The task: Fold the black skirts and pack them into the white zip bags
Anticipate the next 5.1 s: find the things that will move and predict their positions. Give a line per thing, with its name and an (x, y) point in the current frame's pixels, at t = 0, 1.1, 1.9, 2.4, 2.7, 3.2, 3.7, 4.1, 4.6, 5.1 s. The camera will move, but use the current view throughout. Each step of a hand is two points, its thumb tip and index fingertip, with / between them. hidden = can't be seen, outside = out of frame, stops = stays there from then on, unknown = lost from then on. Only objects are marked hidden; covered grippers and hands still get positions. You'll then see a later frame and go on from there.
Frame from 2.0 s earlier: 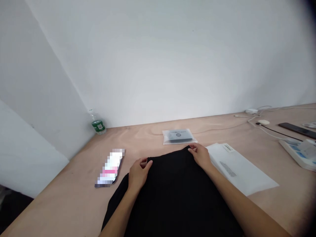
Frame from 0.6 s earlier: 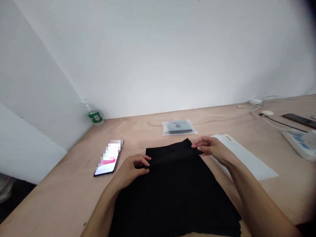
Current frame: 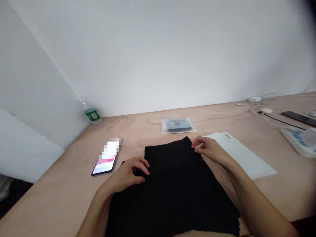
black skirt: (179, 192) (167, 204) (164, 192) (162, 193) (157, 194) (157, 184) (170, 185) (168, 183) (169, 184) (165, 187)
left hand: (146, 180)/(149, 178) (115, 206)/(115, 203) (116, 189)/(111, 184) unknown
right hand: (197, 150)/(193, 146) (214, 175)/(211, 175) (206, 167)/(206, 159) (204, 167)/(205, 157) (176, 202)/(171, 186) (146, 206)/(140, 199) (154, 191)/(147, 193) (168, 177)/(167, 168) (177, 177)/(174, 176) (184, 180)/(180, 173)

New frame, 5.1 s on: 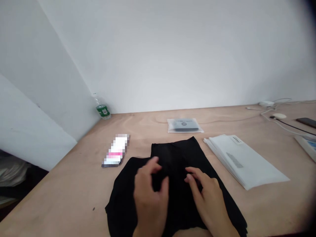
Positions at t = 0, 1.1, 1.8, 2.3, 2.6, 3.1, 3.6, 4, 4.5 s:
black skirt: (175, 179) (185, 181) (184, 180) (184, 180) (183, 180) (183, 180) (174, 180) (204, 182) (187, 175)
frosted white zip bag: (245, 160) (245, 160) (245, 160) (248, 158) (186, 143) (168, 152) (164, 144) (162, 150) (162, 153)
left hand: (162, 174)/(155, 160) (179, 187)/(184, 178) (186, 183)/(190, 167) (186, 182)/(189, 167) (181, 179)/(186, 167) (155, 174)/(164, 159) (153, 174)/(159, 156) (154, 174)/(161, 156) (160, 181)/(172, 159)
right hand: (191, 177)/(186, 171) (196, 177)/(194, 169) (218, 161)/(220, 155) (221, 161)/(223, 154) (201, 172)/(192, 156) (194, 166)/(194, 156) (180, 163)/(184, 157) (209, 180)/(200, 172) (190, 167)/(190, 158)

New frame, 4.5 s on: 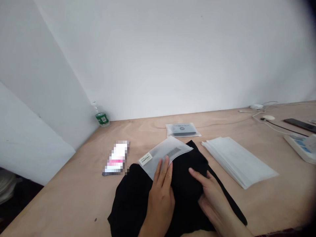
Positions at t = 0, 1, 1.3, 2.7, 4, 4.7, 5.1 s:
black skirt: (189, 174) (179, 171) (176, 170) (179, 176) (180, 180) (175, 178) (175, 178)
frosted white zip bag: (164, 157) (173, 163) (176, 167) (178, 175) (179, 179) (175, 180) (175, 180)
left hand: (162, 185)/(173, 163) (168, 194)/(188, 173) (169, 195)/(186, 180) (151, 198)/(150, 185) (148, 196)/(140, 183) (170, 183)/(171, 165) (171, 183)/(170, 166)

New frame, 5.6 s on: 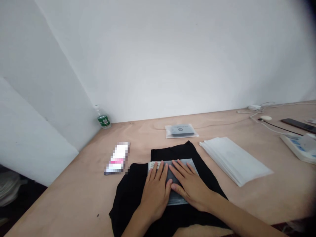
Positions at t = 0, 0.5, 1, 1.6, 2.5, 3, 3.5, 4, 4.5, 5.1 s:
black skirt: (172, 180) (170, 155) (180, 126) hidden hidden hidden hidden hidden hidden hidden
black skirt: (183, 214) (183, 214) (183, 214) (178, 178) (181, 185) (177, 196) (175, 178) (173, 182) (168, 185) (175, 172)
frosted white zip bag: (172, 180) (169, 155) (180, 126) stops
left hand: (170, 181)/(169, 165) (144, 165)/(145, 160) (154, 173)/(156, 167) (157, 151)/(156, 149) (152, 176)/(161, 172) unknown
right hand: (173, 190)/(170, 168) (185, 145)/(181, 146) (180, 132)/(182, 128) (189, 146)/(187, 140) (210, 169)/(198, 166) (231, 221)/(222, 215) (212, 168)/(212, 174) (209, 167)/(208, 161) (157, 205)/(150, 189) (172, 188)/(172, 163)

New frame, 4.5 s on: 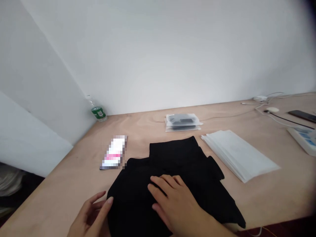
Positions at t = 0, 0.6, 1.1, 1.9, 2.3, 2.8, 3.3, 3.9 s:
black skirt: (168, 183) (177, 172) (176, 177) stops
left hand: (110, 198)/(106, 193) (171, 187)/(177, 179) (163, 177)/(148, 166) (167, 188)/(171, 175) (160, 192)/(167, 182) (163, 199)/(172, 190) (171, 179)/(172, 164) (171, 179)/(172, 164)
right hand: (155, 204)/(148, 187) (172, 187)/(172, 160) (184, 179)/(181, 161) (189, 171)/(191, 160) (191, 173)/(190, 162) (177, 174)/(173, 156) (177, 173)/(176, 158) (219, 157)/(221, 153)

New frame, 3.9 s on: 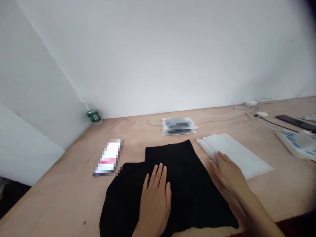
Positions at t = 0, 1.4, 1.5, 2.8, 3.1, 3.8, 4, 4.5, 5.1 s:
black skirt: (172, 182) (170, 186) (170, 187) (182, 172) (177, 174) (177, 179) (176, 178) (177, 181) (172, 180)
frosted white zip bag: (236, 155) (158, 155) (157, 156) (174, 167) (174, 173) (177, 177) (178, 176) (177, 180) (171, 178)
left hand: (166, 184)/(167, 168) (146, 184)/(151, 165) (146, 184)/(151, 165) (175, 200)/(189, 180) (168, 202)/(183, 187) (166, 195)/(172, 198) (162, 199)/(168, 199) (141, 210)/(146, 204) (138, 204)/(143, 202)
right hand: (213, 160)/(216, 156) (174, 170)/(177, 161) (179, 171)/(186, 157) (184, 170)/(183, 165) (181, 173)/(179, 169) (165, 180)/(162, 164) (163, 186)/(163, 166) (151, 216)/(148, 203) (178, 197)/(173, 201)

